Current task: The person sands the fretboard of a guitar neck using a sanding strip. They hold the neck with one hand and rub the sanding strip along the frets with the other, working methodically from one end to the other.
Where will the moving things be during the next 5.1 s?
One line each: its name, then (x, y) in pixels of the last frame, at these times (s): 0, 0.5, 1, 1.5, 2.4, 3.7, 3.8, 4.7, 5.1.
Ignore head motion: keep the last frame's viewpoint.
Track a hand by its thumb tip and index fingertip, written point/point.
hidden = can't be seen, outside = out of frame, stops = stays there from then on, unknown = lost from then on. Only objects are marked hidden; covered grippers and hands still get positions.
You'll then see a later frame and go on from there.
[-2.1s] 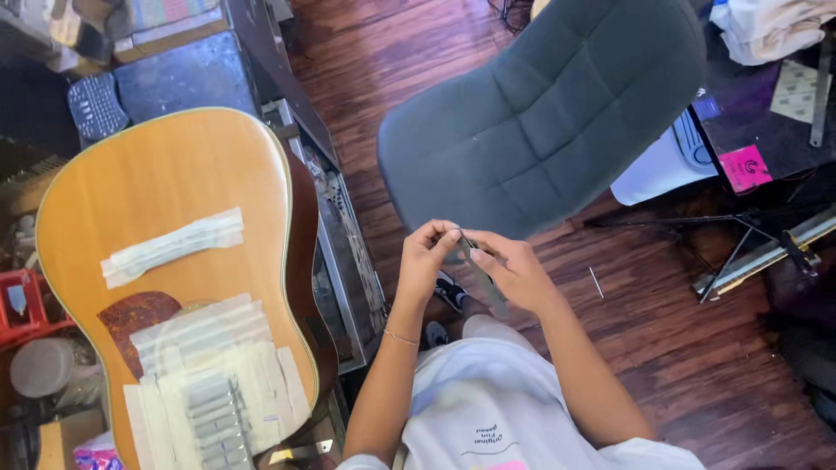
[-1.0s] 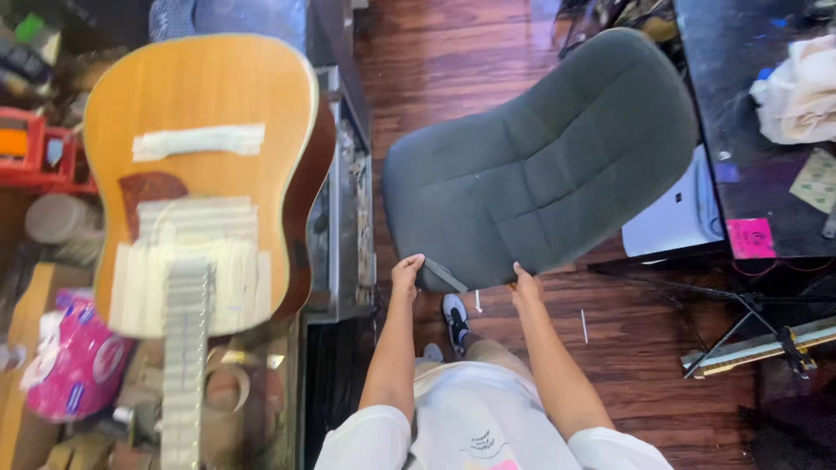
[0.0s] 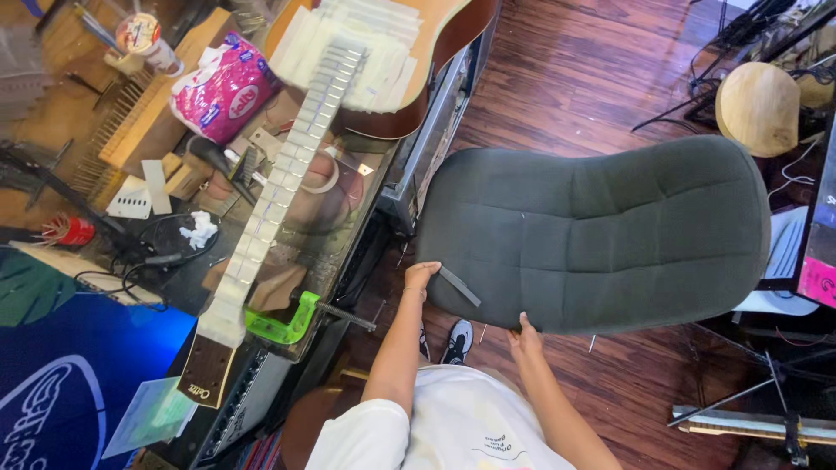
gray sanding strip: (458, 285) (441, 225) (273, 194) (232, 193) (238, 191) (280, 144) (286, 134) (296, 99) (290, 98)
dark gray padded chair: (588, 238) (536, 187) stops
left hand: (444, 261)/(439, 258) (421, 209)/(420, 209) (253, 189)/(251, 189) (214, 197)/(213, 196) (216, 194)/(215, 195) (229, 154)/(228, 156) (232, 145)/(233, 147) (261, 134)/(254, 133) (246, 123)/(251, 123)
right hand: (522, 307)/(527, 319) (464, 228)/(470, 215) (265, 201)/(255, 184) (232, 204)/(215, 191) (236, 203)/(223, 192) (267, 134)/(249, 135) (267, 146)/(247, 133) (254, 126)/(250, 120) (247, 122)/(245, 115)

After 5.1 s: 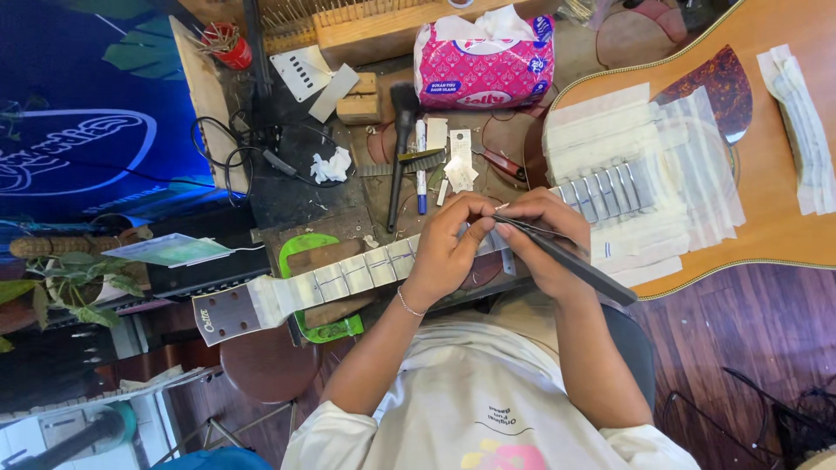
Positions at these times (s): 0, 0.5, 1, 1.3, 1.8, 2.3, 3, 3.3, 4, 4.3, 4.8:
gray sanding strip: (564, 256) (550, 258) (531, 267) (529, 266) (533, 263) (523, 273) (520, 293) (510, 297) (494, 284) stops
left hand: (493, 216)/(496, 215) (478, 232)/(478, 229) (466, 242)/(467, 241) (460, 238)/(460, 238) (461, 234)/(462, 233) (462, 235)/(461, 229) (466, 262)/(453, 214) stops
right hand: (497, 227)/(502, 215) (487, 232)/(486, 226) (475, 248)/(474, 243) (467, 241)/(465, 239) (471, 242)/(468, 242) (469, 236)/(472, 233) (481, 255)/(484, 250) (476, 254)/(476, 255) stops

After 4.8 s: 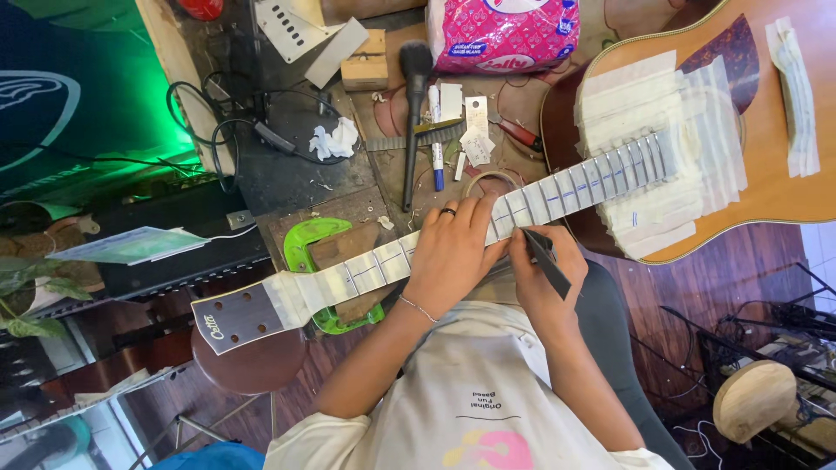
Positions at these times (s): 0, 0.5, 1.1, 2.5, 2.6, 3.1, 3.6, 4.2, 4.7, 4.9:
gray sanding strip: (547, 264) (542, 253) (539, 255) (546, 269) (538, 259) (538, 253) (528, 229) (522, 220) (531, 234) (544, 269)
right hand: (522, 230)/(523, 236) (514, 226)/(522, 235) (516, 228)/(525, 233) (521, 236)/(521, 241) (516, 229)/(521, 234) (515, 222)/(519, 226) (507, 213)/(518, 215) (505, 207)/(520, 203) (510, 217)/(520, 217) (518, 238)/(525, 241)

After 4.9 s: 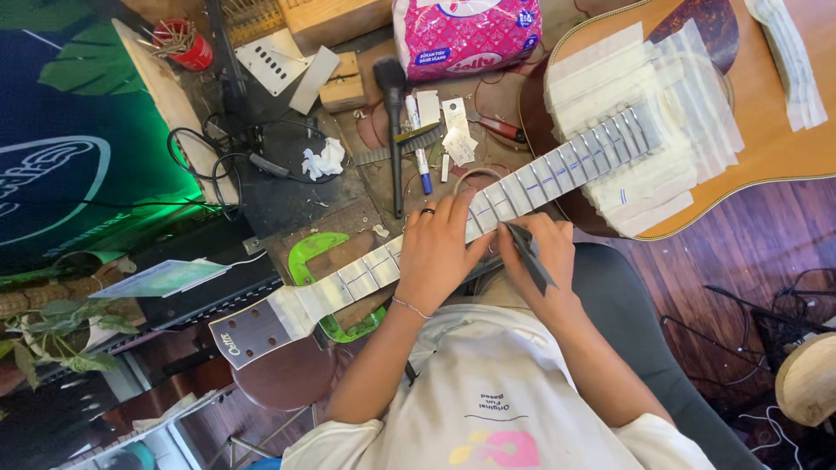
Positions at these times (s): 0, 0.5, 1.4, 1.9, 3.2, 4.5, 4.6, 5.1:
gray sanding strip: (529, 257) (527, 252) (521, 245) (526, 251) (548, 245) (527, 254) (503, 217) (496, 208)
right hand: (500, 229)/(507, 231) (499, 226)/(510, 228) (498, 221)/(505, 225) (503, 229)/(510, 232) (502, 221)/(499, 221) (502, 217)/(498, 214) (493, 211)/(493, 196) (496, 216)/(493, 194)

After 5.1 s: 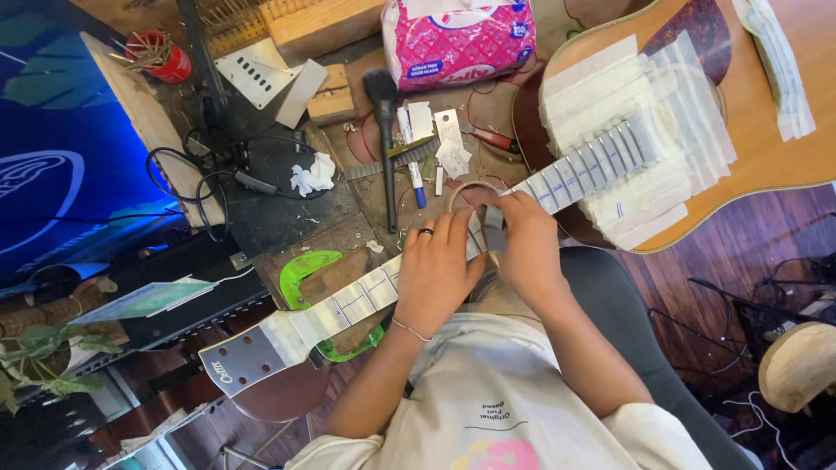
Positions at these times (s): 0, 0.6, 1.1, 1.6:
gray sanding strip: (494, 228) (504, 257) (512, 265) (516, 265)
right hand: (493, 236)/(490, 214) (503, 247)/(499, 227) (507, 260)/(497, 230) (492, 250)/(495, 236)

